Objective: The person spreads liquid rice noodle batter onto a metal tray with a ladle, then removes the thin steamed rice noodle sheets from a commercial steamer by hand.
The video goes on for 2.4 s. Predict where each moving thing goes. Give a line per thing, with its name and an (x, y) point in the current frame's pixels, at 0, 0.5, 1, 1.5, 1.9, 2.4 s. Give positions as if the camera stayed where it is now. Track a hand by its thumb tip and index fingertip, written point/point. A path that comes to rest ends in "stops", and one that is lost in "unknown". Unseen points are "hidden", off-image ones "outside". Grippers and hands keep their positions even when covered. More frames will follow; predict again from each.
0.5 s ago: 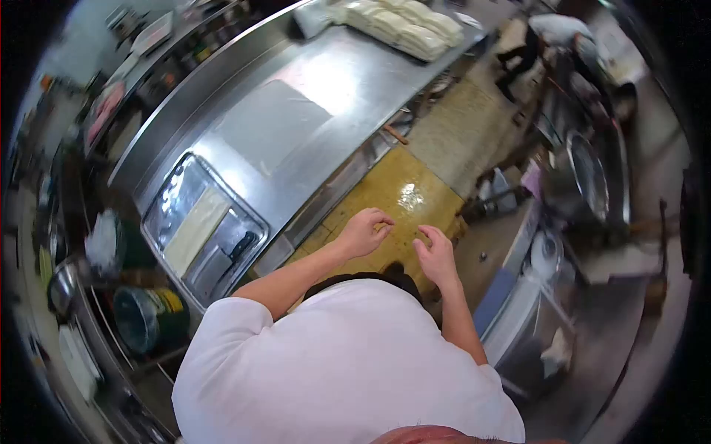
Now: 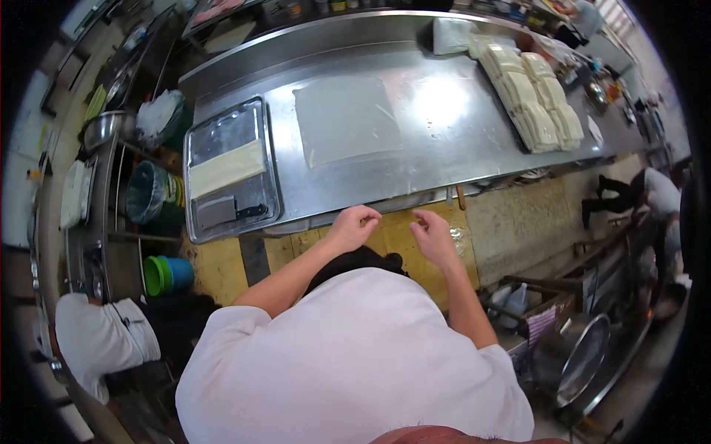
left hand: (376, 224)/(377, 220) (325, 136)/(325, 135) (303, 89)/(295, 90) (303, 92)/(298, 90) (302, 96)/(298, 98) (300, 89)/(297, 92)
right hand: (413, 226)/(416, 215) (383, 157)/(384, 152) (364, 130)/(366, 127) (357, 100)/(359, 98) (342, 72)/(343, 72) (326, 84)/(326, 89)

